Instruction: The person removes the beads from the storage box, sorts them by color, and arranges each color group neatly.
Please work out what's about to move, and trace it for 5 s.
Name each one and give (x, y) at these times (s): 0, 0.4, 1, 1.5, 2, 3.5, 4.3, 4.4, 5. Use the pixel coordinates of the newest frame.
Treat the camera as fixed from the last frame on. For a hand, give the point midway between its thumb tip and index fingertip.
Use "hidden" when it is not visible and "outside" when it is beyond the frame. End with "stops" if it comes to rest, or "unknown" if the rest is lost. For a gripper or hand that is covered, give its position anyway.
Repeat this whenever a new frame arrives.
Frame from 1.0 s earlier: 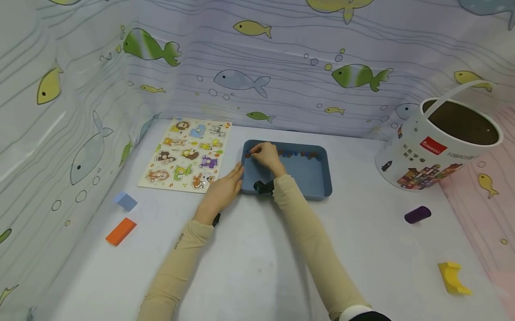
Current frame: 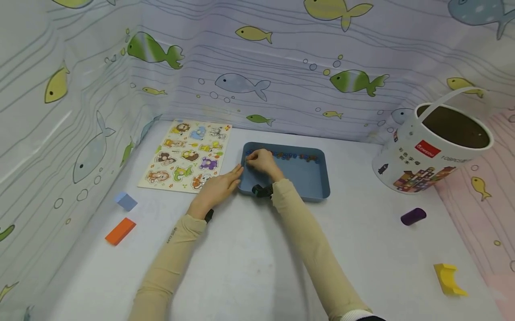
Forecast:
blue glass bead: hidden hidden hidden hidden hidden (244, 164) (222, 238) stops
right hand: (241, 162) (235, 170) (218, 216) (235, 182) (254, 149) (238, 165) (215, 242) (215, 244) (242, 170)

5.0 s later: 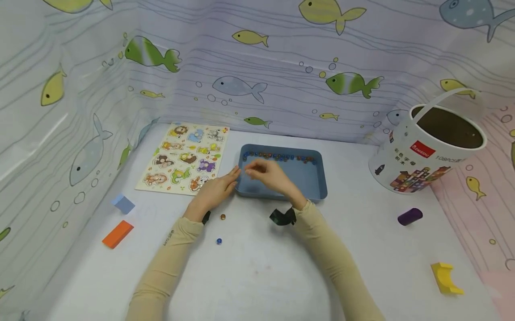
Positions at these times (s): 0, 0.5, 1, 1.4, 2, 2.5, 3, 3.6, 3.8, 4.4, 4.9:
right hand: (240, 172) (246, 155) (239, 161) (239, 160) (237, 174) (229, 213) (226, 217) (248, 171) (252, 159) (242, 156) (239, 163)

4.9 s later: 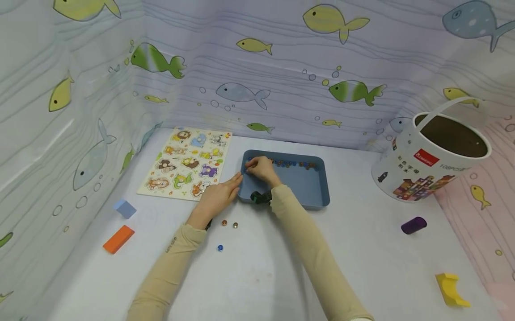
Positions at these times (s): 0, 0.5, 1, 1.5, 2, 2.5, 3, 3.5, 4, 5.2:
blue glass bead: hidden hidden (261, 167) (267, 169) (254, 200) (233, 245) stops
right hand: (241, 168) (240, 174) (255, 167) (262, 170) (248, 203) (227, 248) (225, 249) (237, 211) (254, 166) (244, 160)

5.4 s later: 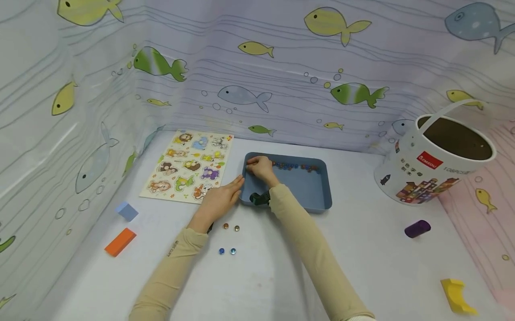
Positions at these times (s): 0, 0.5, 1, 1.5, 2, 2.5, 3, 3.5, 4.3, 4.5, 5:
blue glass bead: hidden hidden (254, 183) (249, 228) (246, 252) (244, 255) stops
right hand: (243, 165) (244, 165) (247, 182) (243, 230) (238, 257) (237, 255) (254, 185) (254, 161) (247, 164) (245, 164) (243, 167)

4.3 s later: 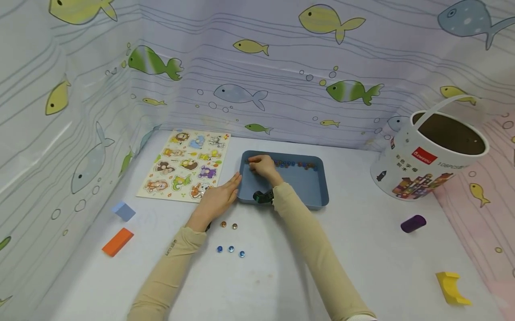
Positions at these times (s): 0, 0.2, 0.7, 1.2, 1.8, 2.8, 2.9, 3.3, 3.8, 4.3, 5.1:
amber glass bead: hidden hidden hidden hidden (248, 189) (242, 227) stops
right hand: (244, 162) (243, 163) (240, 165) (243, 162) (243, 190) (234, 225) (235, 218) (246, 165) (246, 160) (239, 168) (251, 211)

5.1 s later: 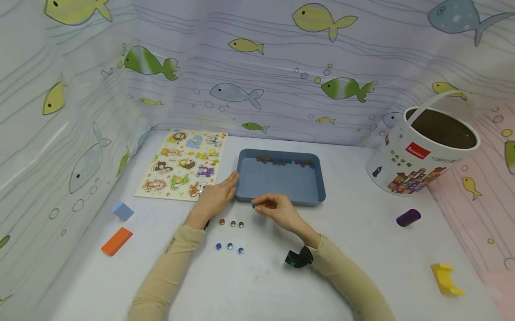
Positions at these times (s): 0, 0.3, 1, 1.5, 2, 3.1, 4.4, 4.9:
blue glass bead: (254, 205) (249, 237) (249, 252) stops
right hand: (249, 208) (244, 239) (243, 255) (258, 201) (265, 155) (258, 164) (243, 220) (240, 225)

